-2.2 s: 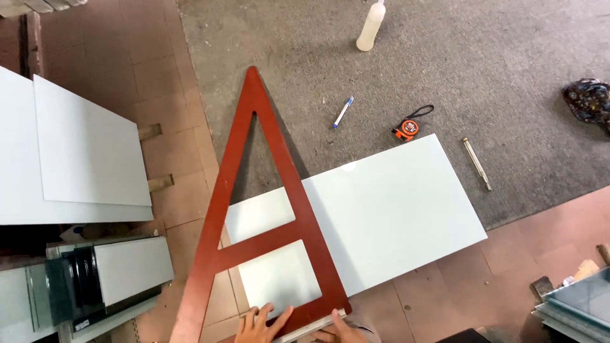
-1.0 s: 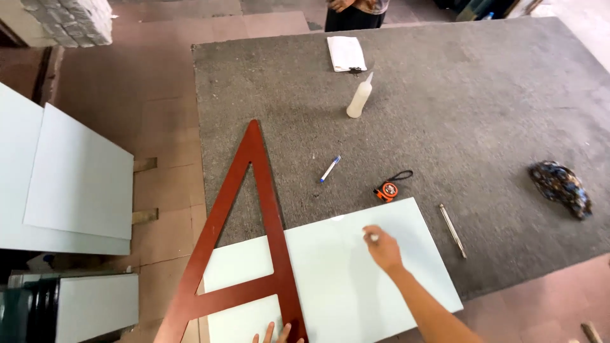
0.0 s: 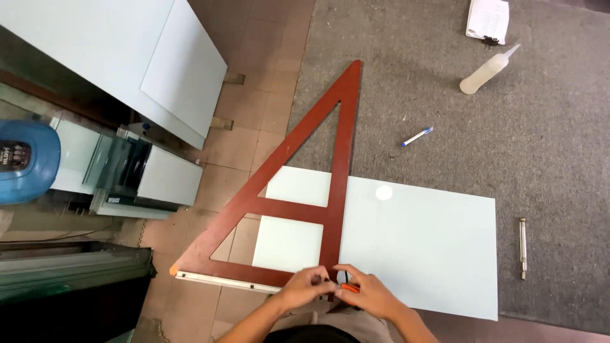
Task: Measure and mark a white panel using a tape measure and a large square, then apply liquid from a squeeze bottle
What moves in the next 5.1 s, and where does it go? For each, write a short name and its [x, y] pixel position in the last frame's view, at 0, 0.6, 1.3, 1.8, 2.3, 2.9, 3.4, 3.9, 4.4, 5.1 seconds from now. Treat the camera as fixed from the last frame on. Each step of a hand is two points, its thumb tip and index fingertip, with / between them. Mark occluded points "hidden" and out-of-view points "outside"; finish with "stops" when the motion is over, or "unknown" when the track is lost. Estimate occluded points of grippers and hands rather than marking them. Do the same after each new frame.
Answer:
orange and black tape measure: [351, 288] [387, 254] [389, 251] [389, 252] stops
left hand: [336, 285]/[326, 290] [300, 271]/[299, 257] [313, 295]/[337, 257] stops
right hand: [335, 290]/[330, 273] [381, 253]/[382, 257] [383, 249]/[384, 248] stops

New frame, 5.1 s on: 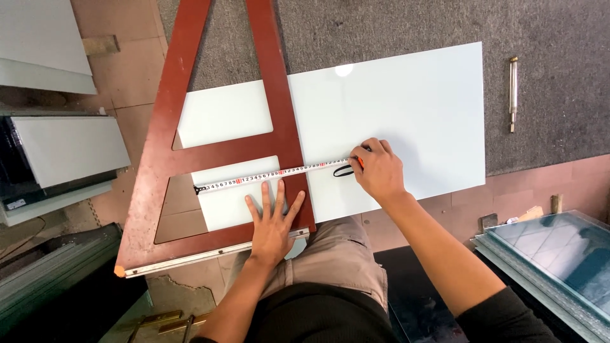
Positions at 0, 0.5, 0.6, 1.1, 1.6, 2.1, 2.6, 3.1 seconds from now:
orange and black tape measure: [362, 161] [362, 160] [362, 160] [356, 120] [355, 115] [358, 121] [418, 74] outside
left hand: [289, 237]/[304, 193] [291, 237]/[304, 192] [291, 238]/[304, 192] [291, 239]/[300, 192] [290, 239]/[301, 191] [309, 246]/[299, 189] [274, 117]/[268, 79] [275, 118]/[271, 80]
right hand: [354, 162]/[355, 160] [354, 162]/[354, 160] [353, 162]/[354, 160] [347, 118]/[348, 120] [344, 111]/[347, 113] [344, 119]/[346, 117] [404, 62]/[420, 67] [501, 101]/[512, 109]

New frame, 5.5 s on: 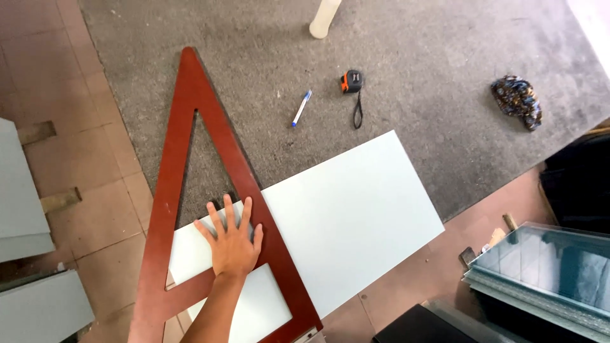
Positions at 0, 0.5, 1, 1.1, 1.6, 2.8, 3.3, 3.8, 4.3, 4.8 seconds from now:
large red triangular square: [212, 280] [231, 267] [195, 226] [184, 185] [183, 74] stops
translucent squeeze bottle: [325, 16] [325, 16] [325, 16] [325, 16] [325, 16] [325, 16] [325, 16] [333, 10] [282, 182] [247, 215]
large white glass panel: [315, 243] [315, 243] [315, 243] [315, 243] [328, 229] [254, 268] [264, 248] [270, 235] [282, 246] [274, 252]

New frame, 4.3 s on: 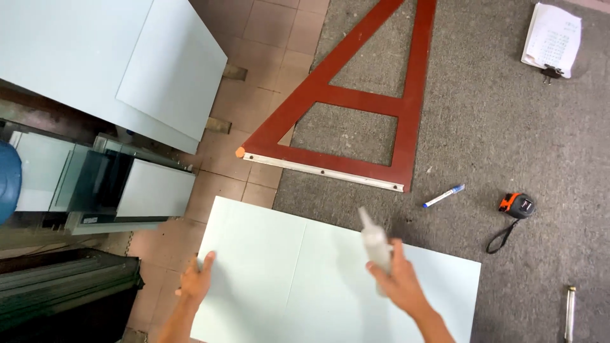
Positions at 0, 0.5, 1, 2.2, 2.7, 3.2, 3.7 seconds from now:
translucent squeeze bottle: [377, 252] [329, 256] [322, 285] outside [321, 333] [327, 252] [484, 317]
left hand: [210, 252]/[195, 255] [211, 249]/[203, 251] [211, 248]/[209, 256] [211, 250]/[204, 251] [217, 249]/[207, 254] [219, 250]/[209, 255] [219, 269]/[209, 264]
right hand: [368, 266]/[383, 249] [327, 263]/[338, 252] [322, 295]/[333, 279] outside outside/[328, 324] [325, 267]/[336, 249] [468, 315]/[502, 314]

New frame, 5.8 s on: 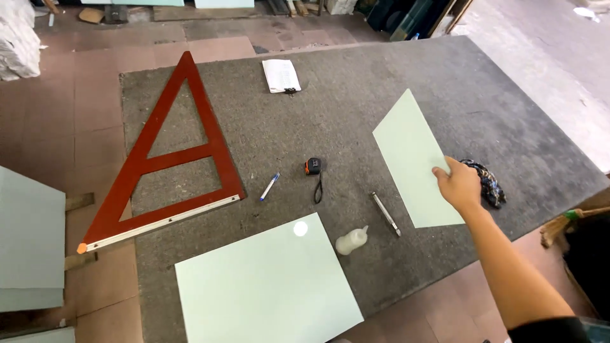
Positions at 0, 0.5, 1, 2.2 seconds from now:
large white glass panel: [267, 291] [267, 291] [272, 293] outside
right hand: [434, 169]/[438, 159] [451, 150]/[457, 135] [329, 332]/[315, 302] outside

